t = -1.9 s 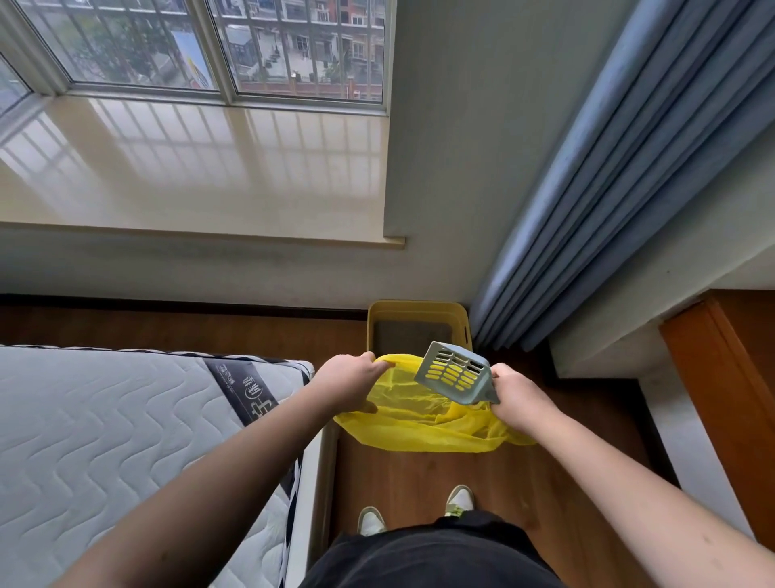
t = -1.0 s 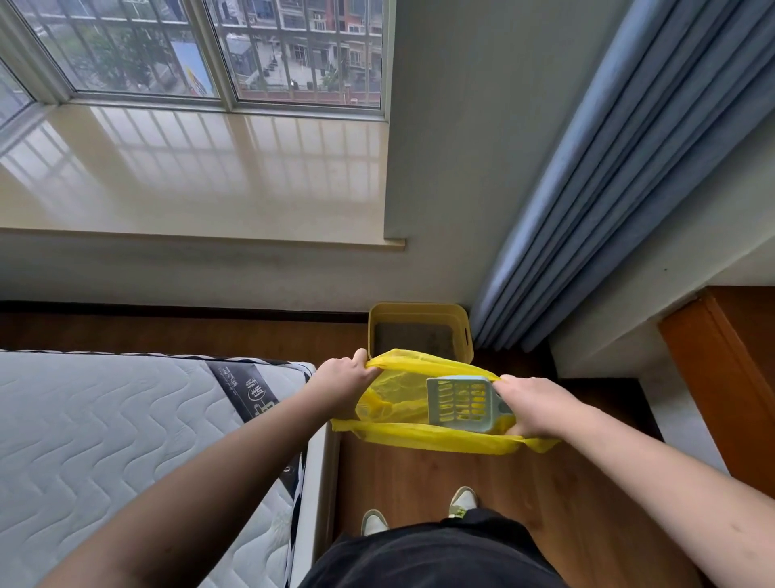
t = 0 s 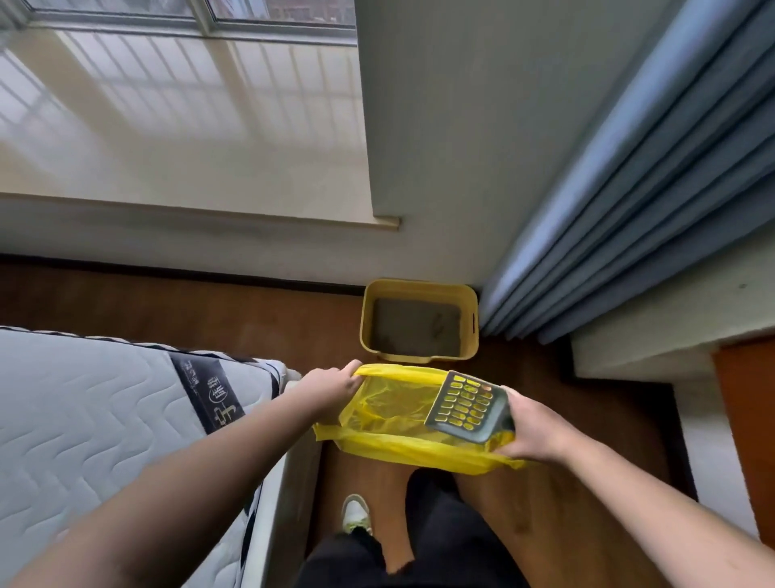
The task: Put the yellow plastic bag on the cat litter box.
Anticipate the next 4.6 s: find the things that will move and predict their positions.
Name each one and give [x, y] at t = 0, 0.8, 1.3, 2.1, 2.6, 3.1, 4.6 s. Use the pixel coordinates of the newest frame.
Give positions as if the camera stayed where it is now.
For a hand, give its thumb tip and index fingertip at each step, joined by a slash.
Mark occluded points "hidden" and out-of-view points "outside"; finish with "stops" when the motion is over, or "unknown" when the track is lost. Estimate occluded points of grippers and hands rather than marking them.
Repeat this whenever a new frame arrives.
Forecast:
yellow plastic bag: [412, 421] [405, 400] [405, 400] [407, 382] stops
light blue litter scoop: [471, 409] [434, 390] [427, 396] [426, 376] stops
left hand: [339, 405]/[356, 372] [358, 398]/[361, 378] [369, 399]/[372, 376] [377, 379]/[378, 355] [378, 378]/[378, 352] [384, 373]/[379, 355] [377, 372]/[382, 361]
right hand: [488, 456]/[478, 398] [448, 412]/[445, 372] [440, 410]/[431, 378] [437, 390]/[432, 362] [437, 389]/[433, 361] [438, 383]/[440, 373] [436, 381]/[441, 372]

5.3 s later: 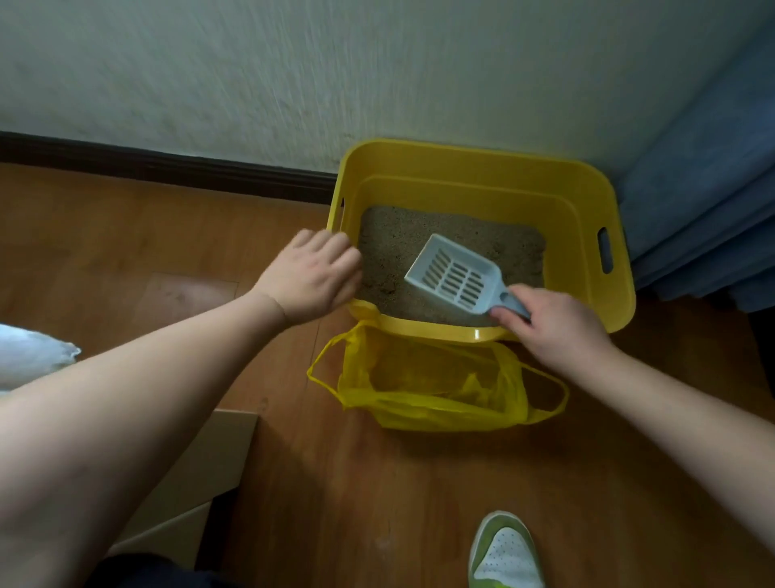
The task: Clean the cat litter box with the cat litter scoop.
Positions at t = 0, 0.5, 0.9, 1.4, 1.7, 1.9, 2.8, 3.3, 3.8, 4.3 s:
light blue litter scoop: [464, 279] [467, 293] [430, 285] [394, 278] [398, 281] [408, 272] [460, 283] [462, 299] [447, 341] [497, 272]
left hand: [359, 273]/[345, 263] [362, 266]/[342, 215] [360, 263]/[357, 217] [358, 260]/[352, 217] [358, 263]/[353, 217] [356, 263]/[351, 218] [378, 252]/[355, 210] [376, 257]/[364, 209] [375, 259]/[364, 215] [384, 270]/[381, 228]
right hand: [489, 309]/[495, 307] [489, 281]/[500, 292] [454, 278]/[458, 287] [421, 273]/[415, 275] [423, 273]/[417, 280] [439, 270]/[436, 281] [499, 276]/[488, 283] [504, 286]/[496, 296] [502, 319]/[489, 318] [541, 276]/[538, 272]

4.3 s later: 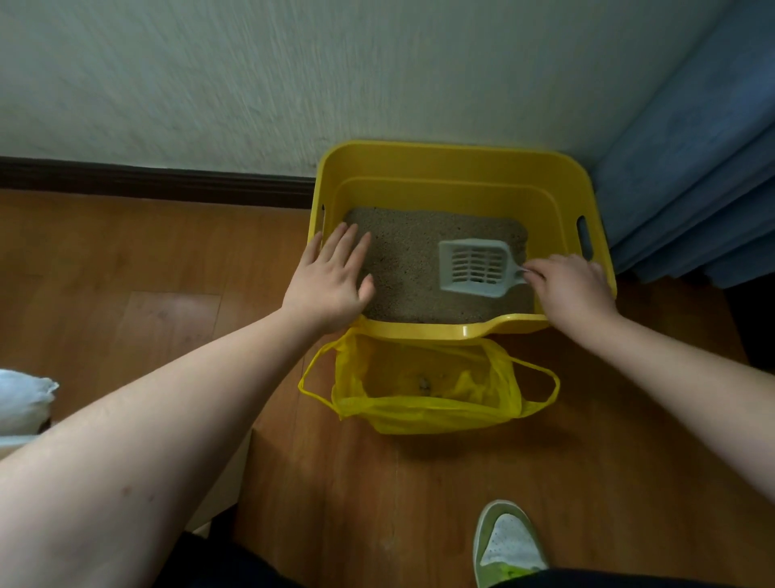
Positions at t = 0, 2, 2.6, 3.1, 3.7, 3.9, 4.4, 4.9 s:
light blue litter scoop: [483, 268] [488, 253] [485, 239] [483, 241] [467, 264] [456, 268] [440, 316] [433, 350]
left hand: [370, 274]/[364, 232] [378, 279]/[381, 246] [379, 278]/[382, 243] [376, 277]/[381, 239] [374, 277]/[381, 234] [369, 273]/[372, 227] stops
right hand: [527, 270]/[523, 266] [492, 267]/[488, 271] [495, 258]/[486, 261] [514, 263]/[503, 259] [511, 265]/[498, 262] [501, 263]/[486, 265] [491, 310]/[480, 300] [476, 327]/[463, 329]

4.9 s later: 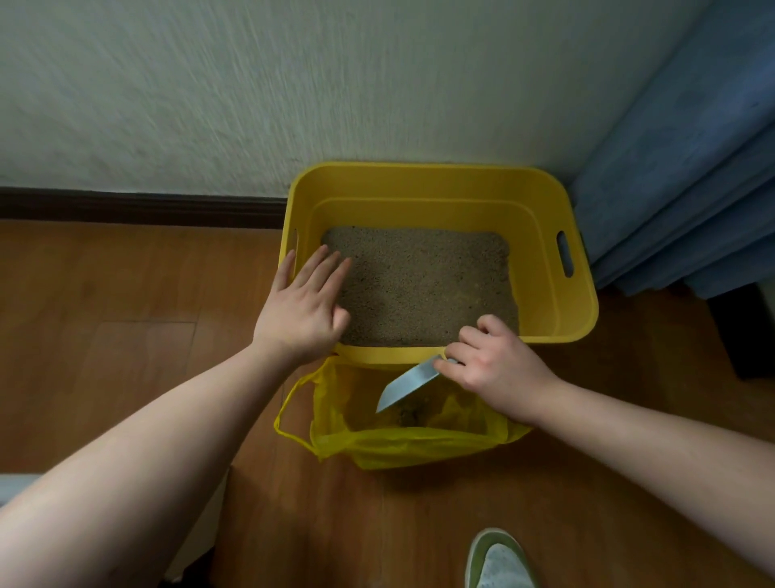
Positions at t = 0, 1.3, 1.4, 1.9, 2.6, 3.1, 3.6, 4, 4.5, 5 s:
light blue litter scoop: [412, 382] [424, 278] [414, 276] [377, 261] [377, 255] [432, 257] [443, 276] [424, 337] [425, 389] [421, 339]
left hand: [342, 304]/[346, 259] [344, 304]/[343, 269] [344, 304]/[343, 269] [343, 306]/[337, 280] [341, 304]/[335, 278] [341, 305]/[336, 276] stops
right hand: [454, 357]/[443, 357] [451, 279]/[449, 279] [438, 276]/[436, 277] [399, 263]/[397, 261] [418, 264]/[410, 263] [478, 267]/[467, 263] [497, 283]/[485, 273] [485, 326]/[465, 314] [477, 356]/[461, 358] [477, 320]/[475, 313]

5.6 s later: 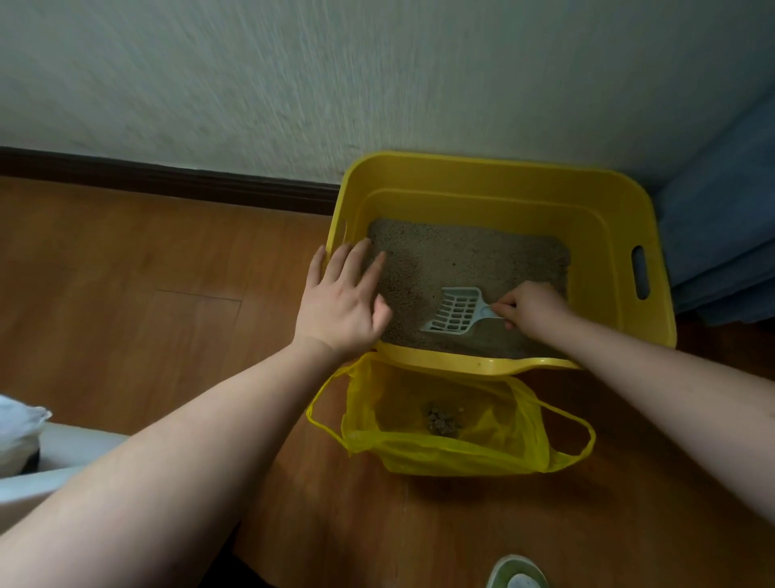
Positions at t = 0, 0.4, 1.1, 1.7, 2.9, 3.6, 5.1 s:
light blue litter scoop: [464, 310] [414, 288] [428, 283] [502, 329] [546, 434] [514, 445] [449, 291]
left hand: [383, 296]/[378, 258] [387, 299]/[387, 254] [377, 294]/[377, 234] [380, 295]/[381, 241] [387, 298]/[388, 247] [388, 298]/[389, 250] [382, 299]/[393, 257]
right hand: [492, 304]/[493, 311] [436, 285]/[438, 294] [473, 280]/[466, 279] [564, 326]/[547, 317] [634, 407]/[601, 398] [595, 420]/[566, 409] [490, 258]/[494, 249]

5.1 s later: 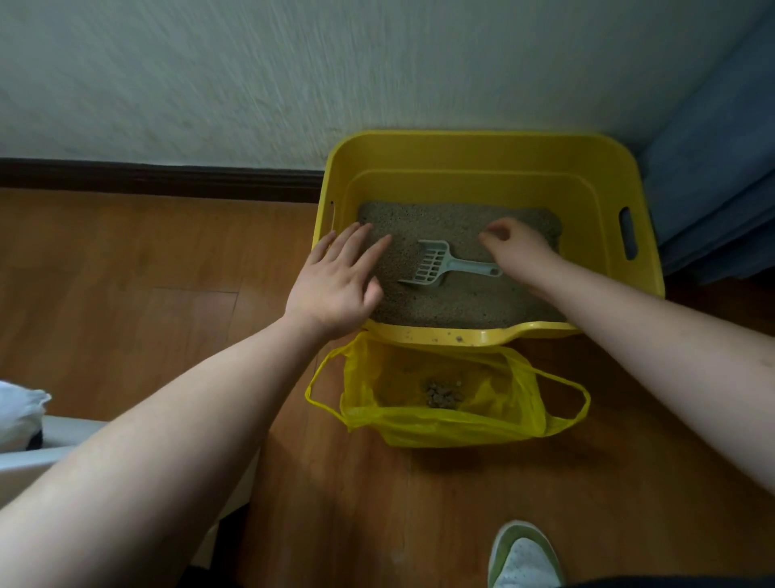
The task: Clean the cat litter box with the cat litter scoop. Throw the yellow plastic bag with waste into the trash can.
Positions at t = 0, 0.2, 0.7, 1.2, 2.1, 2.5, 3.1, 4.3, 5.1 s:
yellow plastic bag: [442, 395] [442, 395] [442, 395] [440, 393] [466, 434] outside hidden hidden hidden
left hand: [374, 277]/[383, 235] [363, 273]/[363, 226] [315, 274]/[292, 278] [371, 356]/[356, 368] [376, 459]/[367, 493] outside unknown
right hand: [481, 230]/[486, 223] [501, 221]/[495, 214] [489, 357]/[475, 350] [536, 372]/[543, 379] [599, 441]/[588, 437] outside unknown

